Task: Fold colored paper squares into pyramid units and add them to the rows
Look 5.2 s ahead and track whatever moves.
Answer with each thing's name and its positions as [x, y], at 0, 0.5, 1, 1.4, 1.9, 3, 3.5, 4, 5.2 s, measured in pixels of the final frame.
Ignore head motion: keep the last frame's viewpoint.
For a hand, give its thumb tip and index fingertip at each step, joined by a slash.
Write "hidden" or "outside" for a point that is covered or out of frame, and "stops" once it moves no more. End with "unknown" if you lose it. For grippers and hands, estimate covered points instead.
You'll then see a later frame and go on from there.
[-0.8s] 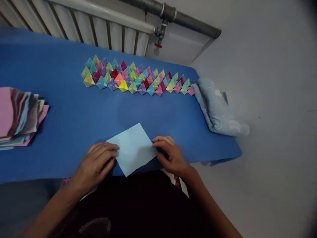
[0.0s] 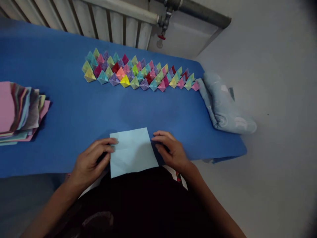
light blue origami paper: [132, 152] [118, 151] [128, 148] [134, 144] [137, 135] [138, 135] [138, 134] stops
left hand: [108, 151]/[113, 152] [98, 143]/[99, 145] [101, 139]/[103, 136] [115, 151]/[118, 142] [120, 145]/[125, 137] [139, 148]/[141, 146] [139, 146]/[141, 145] [141, 141]/[137, 143] [136, 145]/[142, 143]
right hand: [158, 144]/[151, 140] [145, 148]/[140, 137] [150, 144]/[148, 139] [151, 146]/[148, 137] [154, 141]/[148, 140] [154, 148]/[149, 145] [155, 146]/[151, 144] [154, 141]/[155, 144] [156, 145]/[155, 146]

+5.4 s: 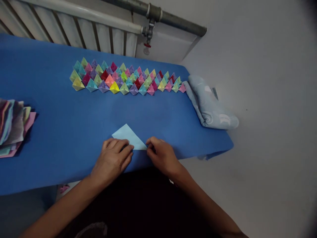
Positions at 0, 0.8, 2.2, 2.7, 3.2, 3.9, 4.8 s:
light blue origami paper: [129, 138] [131, 138] [139, 148] [138, 145] [137, 141] stops
left hand: [131, 151]/[134, 146] [129, 147]/[132, 145] [136, 159]/[135, 153] [135, 154]/[135, 153] [134, 150]/[133, 151] [128, 149]/[139, 145] [123, 157]/[132, 151]
right hand: [150, 148]/[145, 146] [148, 145]/[145, 138] [148, 148]/[147, 148] [153, 154]/[147, 151] [150, 148]/[151, 151] [151, 147]/[153, 149] [142, 148]/[145, 149]

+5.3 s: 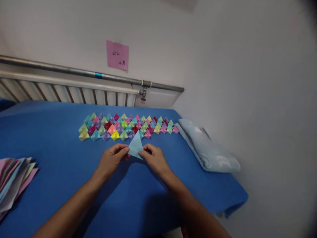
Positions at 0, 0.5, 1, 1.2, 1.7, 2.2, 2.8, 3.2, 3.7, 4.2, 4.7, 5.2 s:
light blue origami paper: [136, 146] [135, 140] [133, 144] [133, 146] [135, 149] [136, 153] [137, 156] [131, 160] [127, 160] [129, 159] [127, 155] [129, 160]
left hand: [133, 147]/[130, 148] [132, 141]/[129, 144] [128, 140]/[126, 146] [129, 142]/[126, 149] [131, 145]/[127, 152] [132, 147]/[128, 153] [132, 146]/[131, 153] [130, 144]/[130, 154] [130, 146]/[126, 153] [131, 145]/[129, 152] [128, 146]/[122, 153] [126, 157]/[131, 158]
right hand: [140, 152]/[142, 154] [137, 144]/[139, 147] [141, 138]/[140, 140] [140, 139]/[140, 138] [140, 139]/[141, 138] [139, 147]/[139, 142] [134, 150]/[137, 149] [134, 155]/[128, 153] [133, 164]/[126, 152] [130, 155]/[130, 150] [130, 156]/[129, 147] [132, 158]/[129, 157]

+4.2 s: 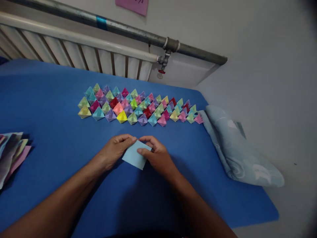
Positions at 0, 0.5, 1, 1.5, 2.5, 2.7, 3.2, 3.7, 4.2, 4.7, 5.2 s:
light blue origami paper: [136, 155] [134, 148] [136, 151] stops
left hand: [140, 137]/[137, 144] [137, 137]/[128, 144] [132, 147]/[139, 149] [130, 153]/[137, 150] [132, 151]/[130, 153] [131, 149]/[129, 152] [130, 149]/[124, 152] [129, 146]/[128, 145] [129, 152]/[135, 152] [132, 158]/[134, 153] [133, 155]/[133, 153]
right hand: [138, 149]/[138, 141] [138, 151]/[138, 137] [140, 150]/[137, 148] [145, 157]/[139, 152] [145, 149]/[142, 150] [145, 147]/[144, 151] [144, 145]/[147, 149] [145, 145]/[146, 148] [148, 149]/[144, 148] [141, 157]/[139, 150] [138, 154]/[135, 150]

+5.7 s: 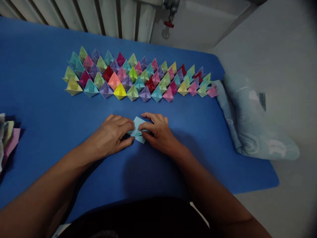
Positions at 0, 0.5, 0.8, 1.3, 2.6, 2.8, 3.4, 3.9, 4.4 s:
light blue origami paper: [138, 130] [139, 130] [139, 130] [139, 130] [139, 130] [139, 130] [141, 130] [140, 130] [142, 108]
left hand: [133, 136]/[134, 131] [131, 130]/[131, 132] [132, 129]/[128, 131] [132, 129]/[126, 130] [132, 128]/[137, 124] [135, 127]/[138, 121] [133, 127]/[135, 117] [133, 126]/[142, 120] [143, 118]/[134, 116]
right hand: [142, 131]/[138, 131] [139, 128]/[139, 130] [139, 127]/[140, 130] [139, 127]/[141, 128] [139, 125]/[141, 124] [138, 125]/[141, 124] [148, 119]/[150, 115] [161, 114]/[163, 112] [157, 112]/[153, 113]

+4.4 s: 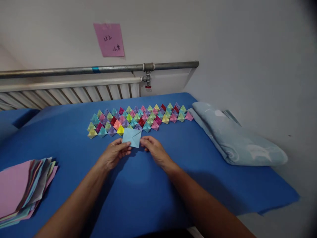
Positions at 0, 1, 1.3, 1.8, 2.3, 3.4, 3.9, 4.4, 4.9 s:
light blue origami paper: [132, 138] [135, 148] [134, 147] [132, 160] [134, 155] stops
left hand: [133, 144]/[128, 144] [131, 144]/[129, 146] [128, 146]/[129, 146] [126, 161]/[129, 161] [127, 160]/[128, 160] [129, 157]/[125, 159] [127, 157]/[133, 157] stops
right hand: [140, 138]/[140, 140] [135, 147]/[135, 148] [137, 146]/[135, 147] [136, 163]/[133, 160] [140, 158]/[141, 160] [140, 157]/[142, 160] [140, 157]/[144, 159] [146, 151]/[147, 152] [138, 157]/[139, 156]

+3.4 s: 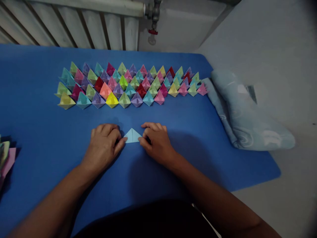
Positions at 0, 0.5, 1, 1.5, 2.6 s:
left hand: [126, 138]/[121, 139] [124, 139]/[132, 137] [122, 139]/[131, 136] [123, 139]/[132, 136] [124, 137]/[129, 133]
right hand: [140, 137]/[143, 141] [140, 138]/[146, 140] [150, 132]/[151, 134] [138, 138]/[139, 137] [131, 135]/[129, 136]

